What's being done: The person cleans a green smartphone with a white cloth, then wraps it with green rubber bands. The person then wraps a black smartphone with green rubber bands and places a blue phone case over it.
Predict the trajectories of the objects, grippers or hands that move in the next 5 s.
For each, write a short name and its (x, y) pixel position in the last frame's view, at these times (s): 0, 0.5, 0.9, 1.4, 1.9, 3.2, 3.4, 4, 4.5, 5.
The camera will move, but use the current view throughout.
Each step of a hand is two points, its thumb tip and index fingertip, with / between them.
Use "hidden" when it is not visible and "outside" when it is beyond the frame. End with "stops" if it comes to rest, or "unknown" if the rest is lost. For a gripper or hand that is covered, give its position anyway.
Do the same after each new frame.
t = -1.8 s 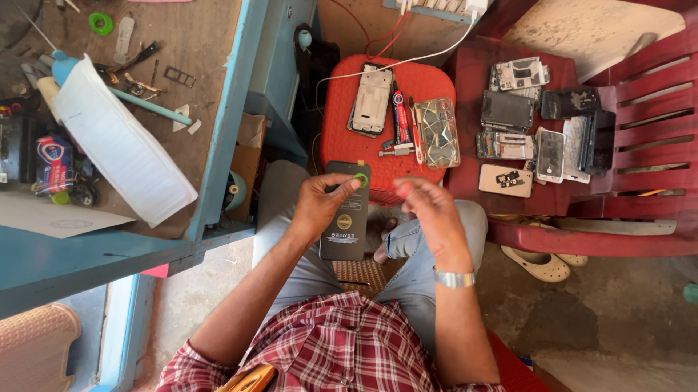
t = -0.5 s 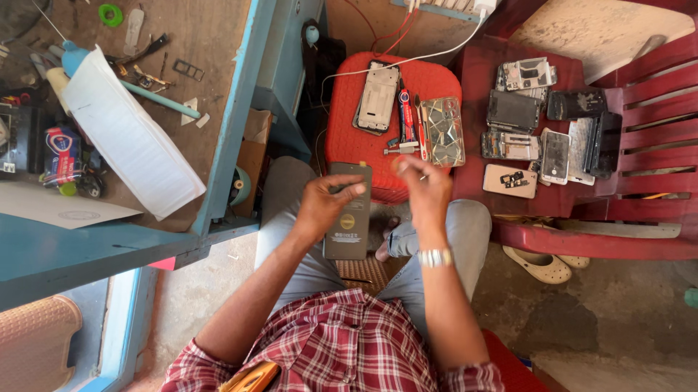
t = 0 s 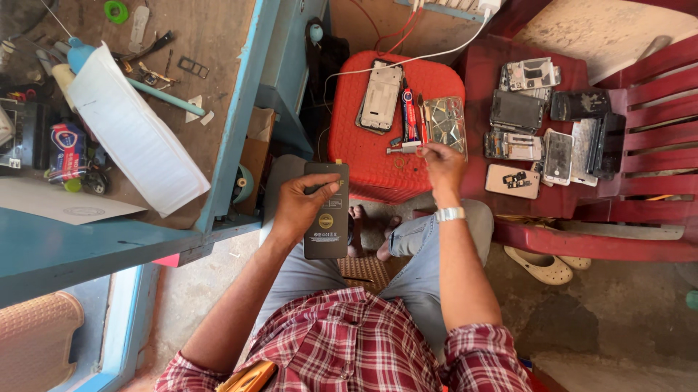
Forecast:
black-screened green smartphone: (326, 211) (354, 218) (346, 216) (370, 257) (371, 237) (354, 199) (363, 206) (370, 216) (361, 263) (355, 199)
pink rubber band: hidden (381, 186) (366, 214) (381, 211) (399, 208) (369, 201) (373, 204) (373, 202) (357, 193) (345, 187)
left hand: (337, 187)/(339, 179) (374, 197)/(374, 188) (356, 197)/(356, 191) (383, 242)/(375, 190) (382, 216)/(377, 208) (351, 157)/(352, 150) (356, 162)/(364, 150) (357, 170)/(369, 148) (352, 264)/(362, 240) (341, 203)/(352, 191)
right hand: (421, 145)/(419, 141) (384, 193)/(392, 171) (377, 235)/(367, 230) (429, 235)/(437, 207) (393, 221)/(399, 202) (411, 226)/(394, 212) (374, 231)/(377, 218) (378, 238)/(387, 229) (373, 252)/(377, 239) (222, 59)/(225, 48)

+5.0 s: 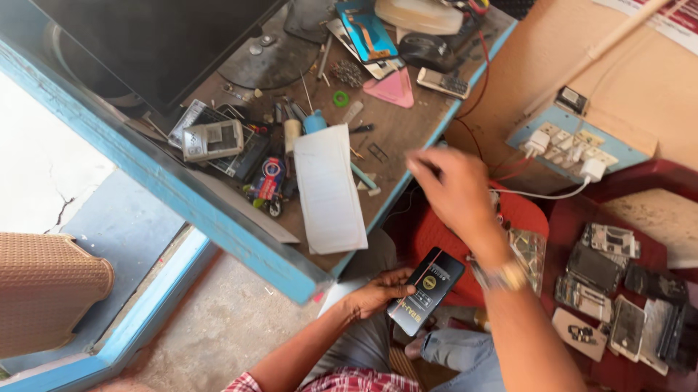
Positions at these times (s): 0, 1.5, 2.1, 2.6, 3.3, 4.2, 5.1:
black-screened green smartphone: (425, 291) (449, 291) (446, 288) (431, 288) (411, 267) (424, 262) (438, 271)
pink rubber band: (420, 277) (453, 268) (449, 264) (432, 263) (409, 243) (424, 238) (438, 248)
green rubber band: hidden hidden (448, 298) (430, 295) (414, 275) (429, 269) (450, 288)
green rubber band bunch: (340, 98) (463, 300) (473, 312) (476, 222) (387, 131) stops
left hand: (413, 290)/(423, 282) (444, 308)/(446, 299) (442, 301)/(440, 298) (423, 299)/(423, 297) (407, 277)/(407, 276) (425, 272)/(422, 271) (443, 293)/(442, 279)
right hand: (412, 162)/(414, 154) (459, 307)/(453, 303) (476, 315)/(467, 314) (478, 234)/(480, 231) (513, 208)/(515, 205) (468, 274)/(464, 274) (455, 293)/(457, 290)

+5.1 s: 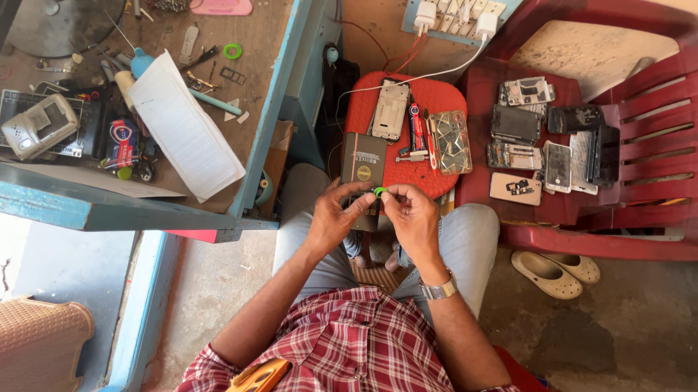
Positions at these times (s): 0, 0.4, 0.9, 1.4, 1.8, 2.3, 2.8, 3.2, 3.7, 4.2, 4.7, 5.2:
black-screened green smartphone: (362, 181) (367, 182) (373, 202) (379, 221) (388, 211) (385, 195) (371, 186) (351, 183) (342, 192) (343, 168) (367, 164) (367, 165)
pink rubber band: (353, 158) (361, 161) (365, 182) (366, 216) (378, 197) (374, 192) (356, 188) (338, 171) (330, 179) (333, 146) (358, 142) (358, 146)
green rubber band: (378, 192) (374, 201) (434, 190) (403, 203) (404, 215) (402, 198) (385, 183) (363, 180) (353, 190) (356, 168) (381, 150) (381, 151)
green rubber band bunch: (232, 51) (232, 51) (232, 51) (232, 51) (232, 51) (232, 51) (232, 51) (232, 51) (240, 46) (372, 133) (388, 166) (383, 168)
left hand: (372, 199)/(370, 187) (370, 199)/(370, 195) (373, 221)/(375, 203) (387, 203)/(387, 193) (395, 203)/(391, 198) (393, 176)/(389, 172) (365, 154)/(368, 144) (353, 187)/(352, 170) (343, 196)/(338, 180) (352, 175)/(352, 158) (375, 175)/(374, 174) (378, 178)/(377, 172)
right hand: (384, 195)/(386, 191) (379, 211)/(376, 210) (432, 194)/(433, 177) (404, 205)/(409, 191) (392, 233)/(401, 212) (394, 224)/(387, 220) (393, 215)/(378, 211) (386, 170)/(392, 159) (246, 53)/(247, 46) (384, 130)/(377, 136) (404, 168)/(397, 167) (391, 176)/(387, 173)

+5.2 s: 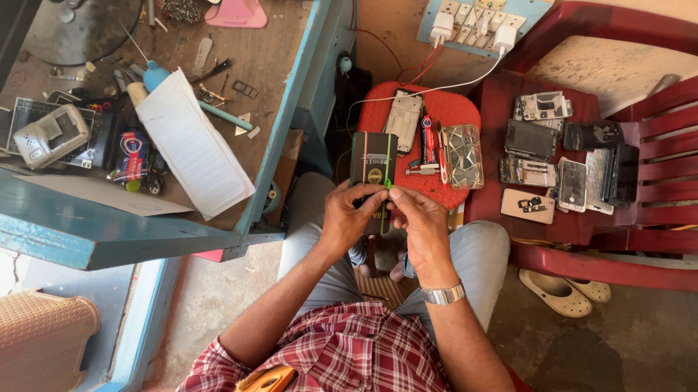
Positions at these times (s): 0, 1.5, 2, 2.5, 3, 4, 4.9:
black-screened green smartphone: (372, 182) (354, 184) (354, 187) (367, 189) (353, 193) (384, 216) (413, 255)
pink rubber band: (364, 163) (345, 168) (346, 167) (360, 167) (345, 173) (385, 196) (420, 249)
green rubber band: (387, 169) (367, 183) (368, 184) (381, 186) (365, 195) (397, 217) (426, 268)
green rubber band bunch: (388, 186) hidden (365, 189) (384, 190) (387, 207) (392, 243) (398, 264)
left hand: (383, 196)/(382, 189) (362, 194)/(362, 193) (362, 196)/(362, 195) (375, 197)/(376, 192) (359, 204)/(362, 194) (386, 227)/(389, 222) (406, 266)/(424, 229)
right hand: (396, 194)/(393, 190) (414, 183)/(413, 189) (396, 184)/(397, 163) (393, 195)/(392, 189) (424, 188)/(420, 186) (406, 251)/(390, 248) (394, 276)/(388, 264)

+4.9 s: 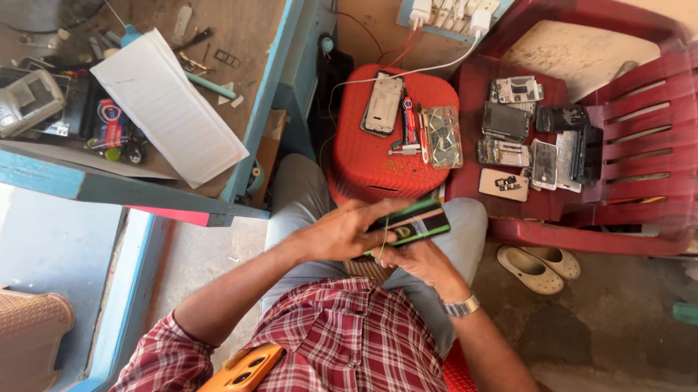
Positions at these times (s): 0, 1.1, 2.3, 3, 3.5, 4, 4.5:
black-screened green smartphone: (399, 229) (363, 207) (395, 237) (401, 232) (398, 228) (394, 212) (393, 206)
pink rubber band: (406, 220) (350, 200) (385, 228) hidden hidden hidden (385, 195)
green rubber band: (412, 237) (377, 217) (408, 248) hidden hidden hidden (406, 212)
green rubber band bunch: (385, 237) (409, 235) (399, 245) (405, 234) (403, 227) (402, 209) (402, 187)
left hand: (393, 236)/(410, 199) (366, 212)/(380, 212) (391, 259)/(407, 238) (373, 243)/(399, 214) (374, 239)/(393, 214) (383, 224)/(384, 207) (403, 205)/(401, 170)
right hand: (381, 251)/(375, 240) (455, 267)/(464, 268) (482, 242)/(475, 255) (417, 242)/(414, 224) (411, 228)/(421, 218) (395, 235)/(402, 210) (417, 208)/(430, 187)

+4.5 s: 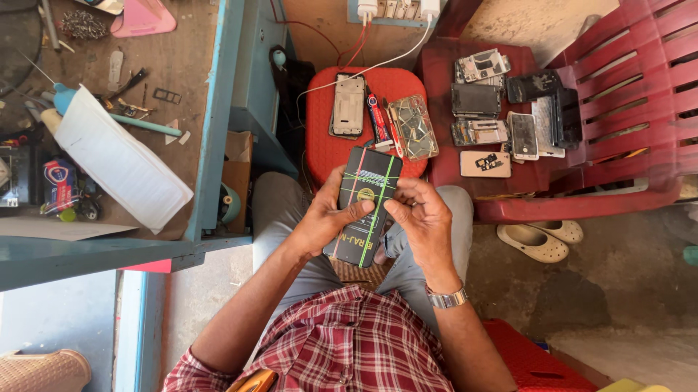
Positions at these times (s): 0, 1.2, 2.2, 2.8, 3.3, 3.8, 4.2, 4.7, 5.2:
black-screened green smartphone: (363, 207) (383, 195) (399, 198) (392, 195) (392, 194) (368, 206) (354, 210) (335, 223) (343, 224)
pink rubber band: (352, 197) (378, 181) (387, 187) (381, 184) (381, 181) (369, 189) (352, 201) (344, 216) (354, 221)
green rubber band: (376, 210) (396, 190) (412, 191) (406, 191) (404, 190) (378, 216) (349, 224) (322, 227) (325, 228)
green rubber band bunch: (368, 186) (383, 178) (394, 203) (387, 201) (387, 200) (365, 209) (357, 216) (337, 229) (342, 230)
left hand: (371, 204)/(365, 169) (386, 196)/(356, 162) (398, 207)/(367, 210) (392, 209)/(362, 198) (387, 204)/(365, 203) (361, 211)/(364, 187) (327, 201)/(323, 179) (316, 186)/(319, 175) (312, 184)/(330, 177)
right hand: (387, 204)/(396, 180) (407, 183)/(405, 171) (427, 185)/(428, 189) (419, 183)/(421, 187) (416, 182)/(418, 188) (398, 185)/(393, 163) (387, 229)/(389, 204) (359, 247)/(361, 213) (367, 246)/(370, 214)

